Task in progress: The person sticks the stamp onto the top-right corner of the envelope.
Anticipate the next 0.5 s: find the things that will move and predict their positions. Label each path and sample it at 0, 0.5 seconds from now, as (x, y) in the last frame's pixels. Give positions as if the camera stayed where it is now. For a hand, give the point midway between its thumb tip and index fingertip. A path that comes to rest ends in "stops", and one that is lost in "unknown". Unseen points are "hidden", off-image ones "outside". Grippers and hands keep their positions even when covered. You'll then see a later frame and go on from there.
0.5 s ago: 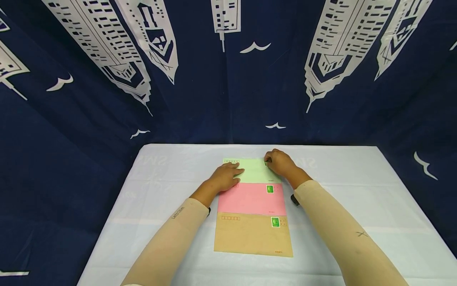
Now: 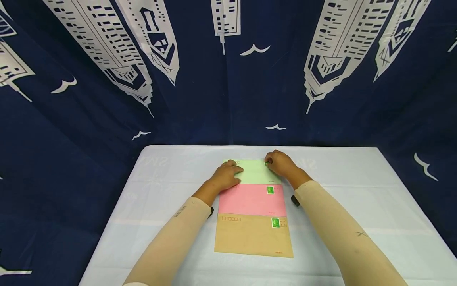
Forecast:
left hand: (247, 175) (244, 165)

